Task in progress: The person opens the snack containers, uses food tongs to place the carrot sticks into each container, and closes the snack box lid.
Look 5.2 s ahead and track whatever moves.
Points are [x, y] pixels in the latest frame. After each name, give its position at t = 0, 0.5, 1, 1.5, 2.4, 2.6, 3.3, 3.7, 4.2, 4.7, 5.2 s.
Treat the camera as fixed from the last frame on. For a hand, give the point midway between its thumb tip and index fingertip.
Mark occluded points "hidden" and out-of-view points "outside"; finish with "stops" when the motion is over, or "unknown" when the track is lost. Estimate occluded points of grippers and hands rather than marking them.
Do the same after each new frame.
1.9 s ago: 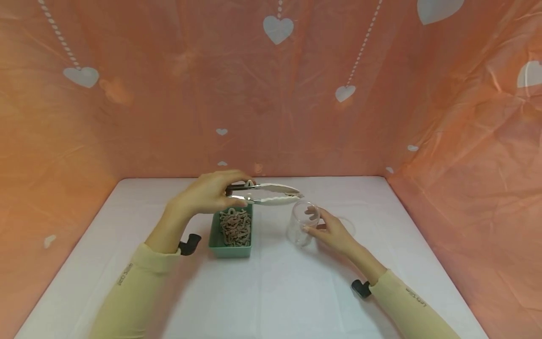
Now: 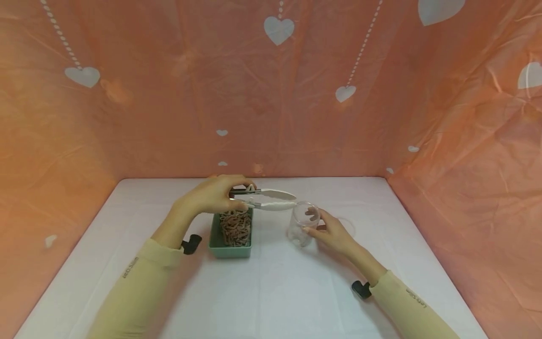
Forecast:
metal food tongs: [261, 199] [223, 202] [214, 217] [216, 224] [220, 225] [220, 225] [213, 219] [210, 211] [211, 204] [237, 196] [267, 195]
bunch of brownish snack sticks: hidden hidden hidden hidden [243, 231] [244, 232] [243, 225] [242, 216] [246, 210] [272, 204] [302, 202]
left hand: [247, 201] [209, 205] [201, 217] [204, 222] [207, 224] [206, 225] [199, 220] [195, 214] [197, 208] [223, 199] [254, 197]

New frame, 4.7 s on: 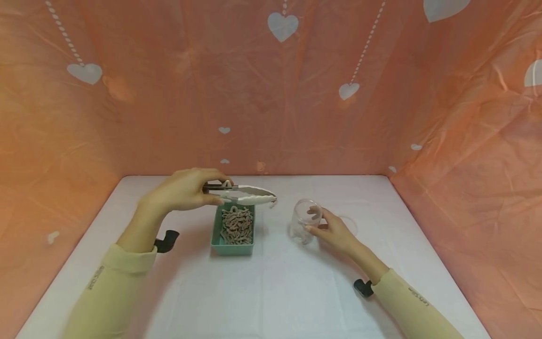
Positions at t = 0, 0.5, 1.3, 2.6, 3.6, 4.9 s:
metal food tongs: [239, 194] [269, 193] [285, 199] [244, 192] [217, 215] [223, 220]
bunch of brownish snack sticks: [274, 202] [304, 200] [315, 209] hidden hidden hidden
left hand: [225, 196] [256, 195] [270, 198] [230, 195] [204, 213] [211, 219]

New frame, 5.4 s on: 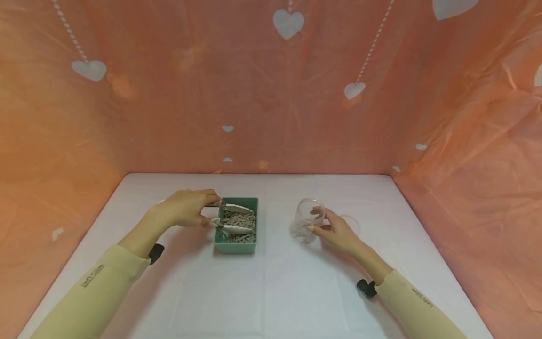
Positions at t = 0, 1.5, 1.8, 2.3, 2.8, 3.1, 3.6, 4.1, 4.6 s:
metal food tongs: [225, 217] [225, 219] [227, 217] [227, 217] [224, 215] [222, 210] [235, 196] [278, 192] [290, 200]
bunch of brownish snack sticks: hidden hidden hidden [249, 221] [249, 220] [250, 212] [266, 196] [311, 193] [320, 204]
left hand: [213, 216] [213, 219] [214, 217] [215, 218] [212, 218] [208, 212] [221, 200] [264, 193] [276, 201]

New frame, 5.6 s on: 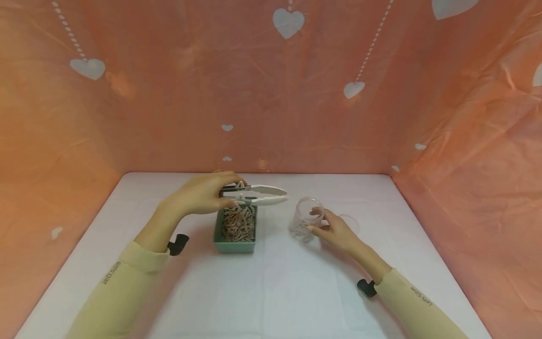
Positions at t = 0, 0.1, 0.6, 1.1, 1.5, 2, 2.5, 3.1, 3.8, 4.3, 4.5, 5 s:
metal food tongs: [252, 195] [242, 196] [218, 209] [222, 218] [223, 221] [225, 220] [226, 220] [224, 220] [220, 212] [218, 205] [217, 202] [222, 195]
bunch of brownish snack sticks: hidden hidden hidden hidden hidden hidden hidden [247, 224] [248, 216] [248, 205] [248, 200] [255, 192]
left hand: [238, 198] [230, 199] [204, 210] [209, 216] [211, 217] [213, 218] [213, 219] [212, 220] [206, 214] [204, 207] [203, 205] [210, 198]

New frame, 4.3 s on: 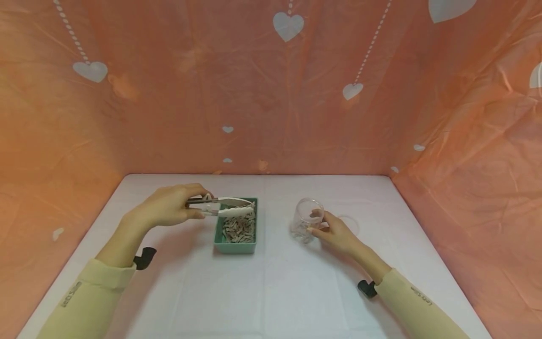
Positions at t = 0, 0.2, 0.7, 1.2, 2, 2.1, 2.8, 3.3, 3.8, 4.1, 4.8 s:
metal food tongs: [218, 206] [217, 203] [223, 196] [244, 190] [279, 194] [281, 196] [288, 202] [284, 200] [251, 194] [233, 200] [221, 213]
bunch of brownish snack sticks: [249, 206] [249, 201] [256, 193] [277, 187] [310, 194] [312, 196] [317, 205] hidden hidden hidden hidden
left hand: [205, 208] [204, 206] [211, 199] [229, 194] [265, 197] [267, 199] [274, 202] [271, 201] [238, 197] [220, 203] [209, 214]
right hand: [307, 223] [307, 223] [307, 223] [308, 224] [308, 223] [308, 223] [308, 225] [308, 225] [308, 224] [309, 224] [309, 212]

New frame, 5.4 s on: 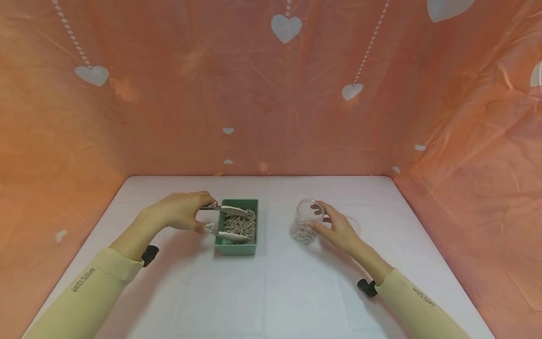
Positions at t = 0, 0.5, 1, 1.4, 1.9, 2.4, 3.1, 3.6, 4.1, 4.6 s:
metal food tongs: [221, 221] [222, 224] [226, 224] [225, 223] [223, 223] [220, 214] [219, 208] [230, 199] [258, 193] [281, 194]
bunch of brownish snack sticks: hidden hidden hidden [246, 226] [245, 226] [247, 215] [247, 208] [260, 198] [288, 194] [311, 197]
left hand: [208, 220] [211, 222] [213, 221] [212, 222] [210, 223] [206, 216] [204, 211] [217, 201] [242, 195] [267, 196]

